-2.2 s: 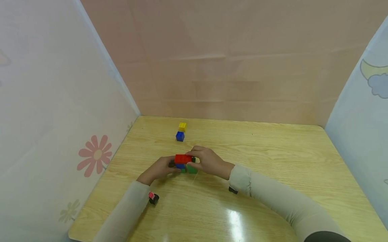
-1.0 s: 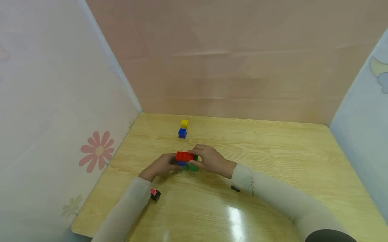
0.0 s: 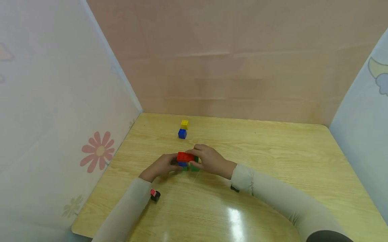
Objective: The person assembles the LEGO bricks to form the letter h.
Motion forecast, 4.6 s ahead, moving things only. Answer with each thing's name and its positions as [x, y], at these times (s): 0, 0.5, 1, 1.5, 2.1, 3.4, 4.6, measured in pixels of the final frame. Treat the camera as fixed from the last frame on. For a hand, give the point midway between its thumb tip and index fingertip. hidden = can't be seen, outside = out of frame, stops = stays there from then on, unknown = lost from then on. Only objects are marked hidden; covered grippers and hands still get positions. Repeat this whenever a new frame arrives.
right hand: [190, 160] [190, 160] [190, 160] [190, 160] [192, 158] [194, 137] [187, 134]

